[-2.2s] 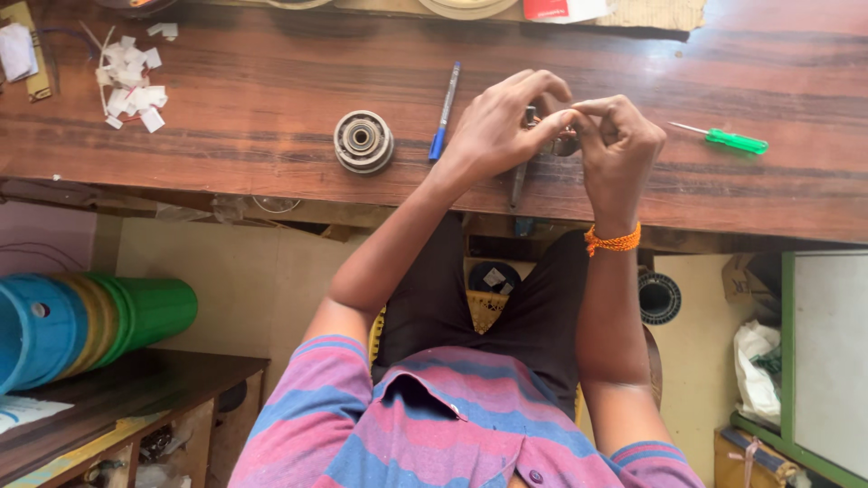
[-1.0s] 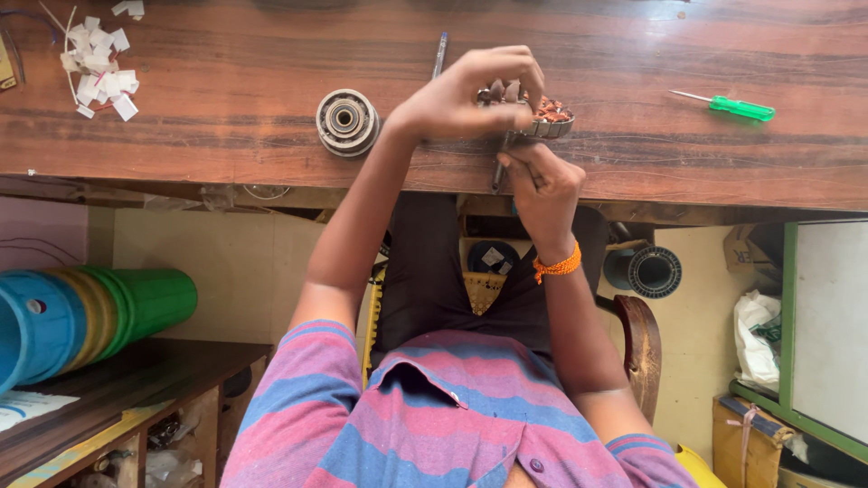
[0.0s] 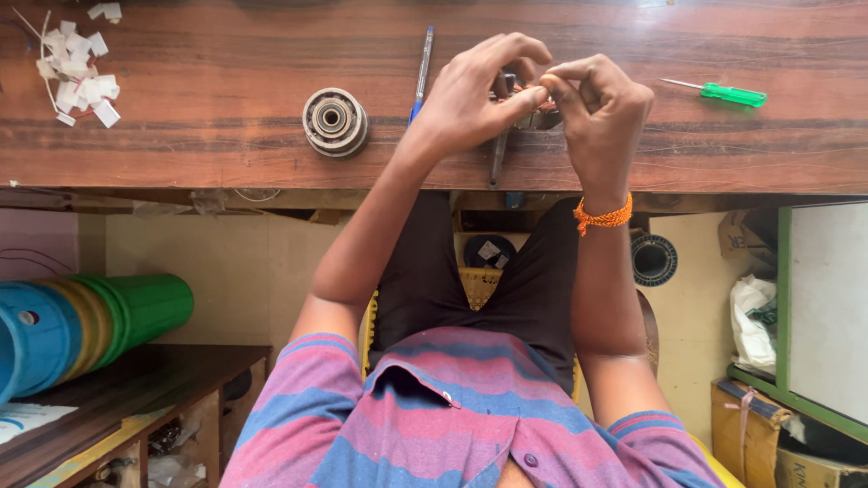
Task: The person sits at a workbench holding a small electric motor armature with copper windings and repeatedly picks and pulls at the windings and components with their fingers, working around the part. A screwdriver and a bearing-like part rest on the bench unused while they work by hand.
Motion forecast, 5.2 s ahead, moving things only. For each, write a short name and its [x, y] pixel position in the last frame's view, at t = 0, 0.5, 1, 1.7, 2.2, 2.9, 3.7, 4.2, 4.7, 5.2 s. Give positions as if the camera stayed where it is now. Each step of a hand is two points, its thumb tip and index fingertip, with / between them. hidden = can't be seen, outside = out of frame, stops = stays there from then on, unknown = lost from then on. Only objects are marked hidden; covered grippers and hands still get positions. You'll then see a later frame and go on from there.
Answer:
left hand: [534, 97]/[532, 73] [516, 102]/[526, 99] [515, 103]/[526, 101] [528, 148]/[539, 103] [521, 138]/[522, 106] [536, 129]/[524, 74] [506, 104]/[512, 101] [521, 136]/[523, 105] [537, 120]/[526, 89] [508, 109]/[517, 104]
right hand: [551, 73]/[553, 70] [522, 119]/[531, 128] [518, 127]/[524, 132] [519, 138]/[519, 151] [547, 140]/[548, 137] [541, 65]/[543, 63] [503, 136]/[509, 138] [550, 138]/[554, 137] [541, 72]/[547, 73] [527, 105]/[537, 113]

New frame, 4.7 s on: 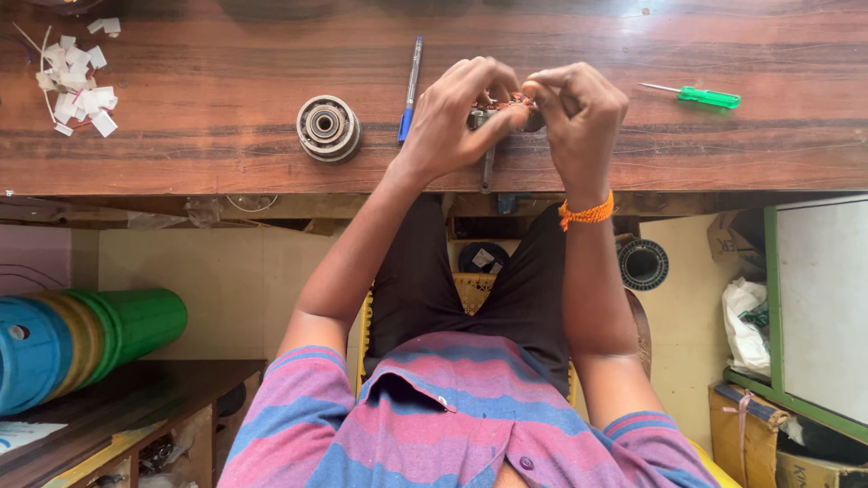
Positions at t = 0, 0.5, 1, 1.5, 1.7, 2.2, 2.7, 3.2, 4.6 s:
left hand: [525, 121]/[513, 91] [496, 111]/[505, 106] [505, 123]/[502, 108] [516, 140]/[500, 106] [516, 142]/[496, 107] [525, 113]/[494, 89] [488, 109]/[497, 106] [509, 153]/[508, 111] [525, 105]/[533, 89]
right hand: [527, 76]/[533, 76] [515, 106]/[525, 115] [497, 142]/[507, 142] [536, 155]/[540, 155] [538, 134]/[543, 132] [526, 76]/[529, 78] [503, 118]/[514, 119] [503, 150]/[502, 156] [533, 62]/[546, 74]

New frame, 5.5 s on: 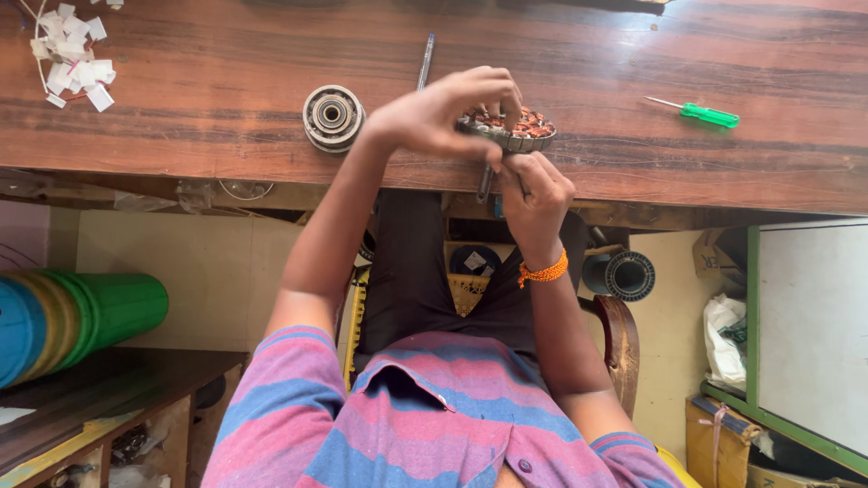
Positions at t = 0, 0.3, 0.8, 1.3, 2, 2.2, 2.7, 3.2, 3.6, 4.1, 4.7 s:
motor armature with copper windings and shaft: [510, 131] [512, 134] [510, 116] stops
left hand: [498, 163]/[508, 124] [502, 155]/[526, 110] [505, 137]/[523, 104] [520, 145]/[531, 104] [528, 135]/[532, 103] [534, 109]/[527, 84] [504, 106]/[515, 105] [524, 139]/[513, 103] [521, 132]/[510, 103] [534, 90]/[533, 66] [512, 113]/[515, 102]
right hand: [502, 161]/[503, 161] [513, 156]/[512, 155] [531, 139]/[530, 131] [550, 128]/[554, 122] [544, 95]/[552, 96] [550, 66]/[565, 71] [515, 127]/[523, 131] [516, 148]/[515, 153] [562, 120]/[569, 122] [550, 68]/[558, 67] [513, 131]/[518, 131]

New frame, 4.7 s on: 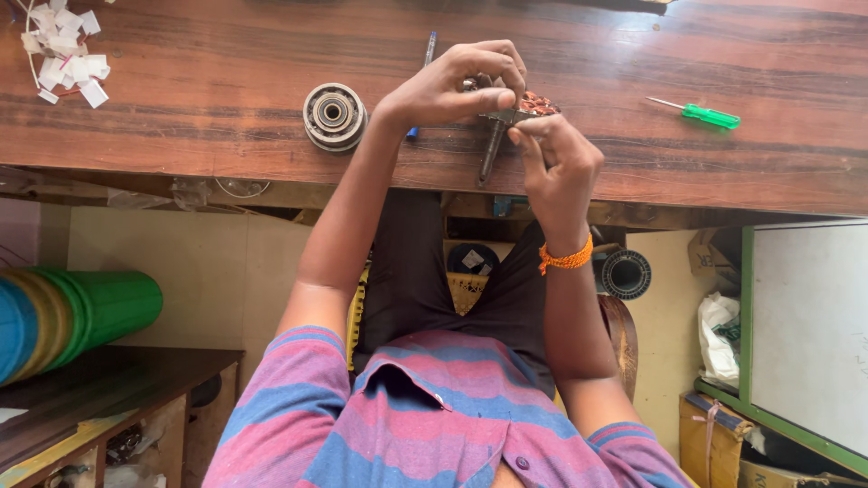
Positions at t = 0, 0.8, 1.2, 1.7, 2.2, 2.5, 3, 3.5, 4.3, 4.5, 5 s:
left hand: [513, 111]/[517, 99] [520, 134]/[509, 100] [541, 104]/[515, 85] [515, 108]/[516, 101] [518, 138]/[509, 100] [521, 136]/[508, 101] [534, 99]/[527, 76] [515, 110]/[515, 103] [515, 144]/[511, 107] stops
right hand: [514, 128]/[519, 129] [556, 118]/[564, 120] [550, 71]/[560, 72] [514, 123]/[524, 122] [533, 148]/[529, 148] [549, 127]/[556, 127] [550, 67]/[560, 72] [506, 124]/[518, 124] [506, 153]/[509, 160] [516, 156]/[519, 159] [546, 106]/[553, 105]

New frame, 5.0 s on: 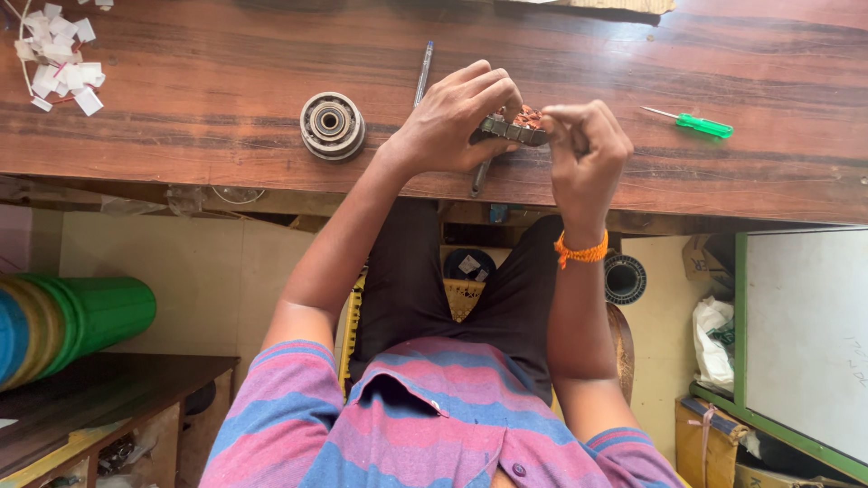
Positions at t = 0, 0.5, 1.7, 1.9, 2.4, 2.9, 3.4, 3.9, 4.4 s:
left hand: [515, 149]/[505, 111] [537, 106]/[537, 88] [501, 112]/[512, 114] [504, 112]/[512, 111] [518, 153]/[523, 119] [532, 112]/[531, 83] [498, 120]/[507, 119] [516, 154]/[525, 122] [524, 155]/[523, 118]
right hand: [542, 114]/[549, 113] [546, 90]/[552, 90] [499, 154]/[494, 149] [483, 158]/[483, 152] [548, 142]/[551, 142] [550, 69]/[562, 73] [512, 144]/[522, 143] [510, 170]/[505, 169] [557, 124]/[562, 129]

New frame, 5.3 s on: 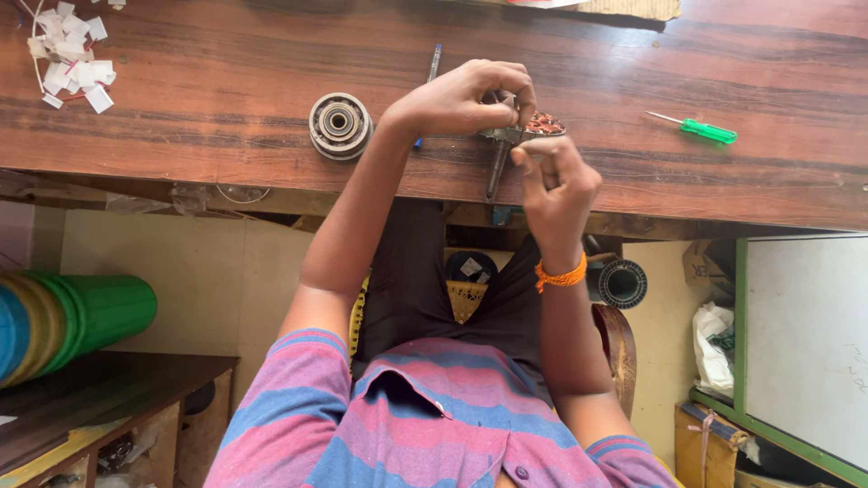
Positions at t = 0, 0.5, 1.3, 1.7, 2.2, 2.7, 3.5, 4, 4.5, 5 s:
left hand: [510, 118]/[519, 116] [531, 153]/[533, 122] [541, 111]/[545, 98] [512, 123]/[522, 124] [518, 159]/[516, 123] [529, 147]/[518, 108] [521, 113]/[527, 113] [512, 119]/[522, 116] [537, 166]/[540, 122] [531, 150]/[539, 118]
right hand: [517, 149]/[526, 150] [557, 167]/[561, 167] [553, 85]/[563, 90] [527, 141]/[536, 146] [516, 167]/[521, 167] [546, 107]/[552, 106] [539, 118]/[544, 119] [543, 142]/[549, 141] [526, 171]/[524, 174] [555, 114]/[560, 116]

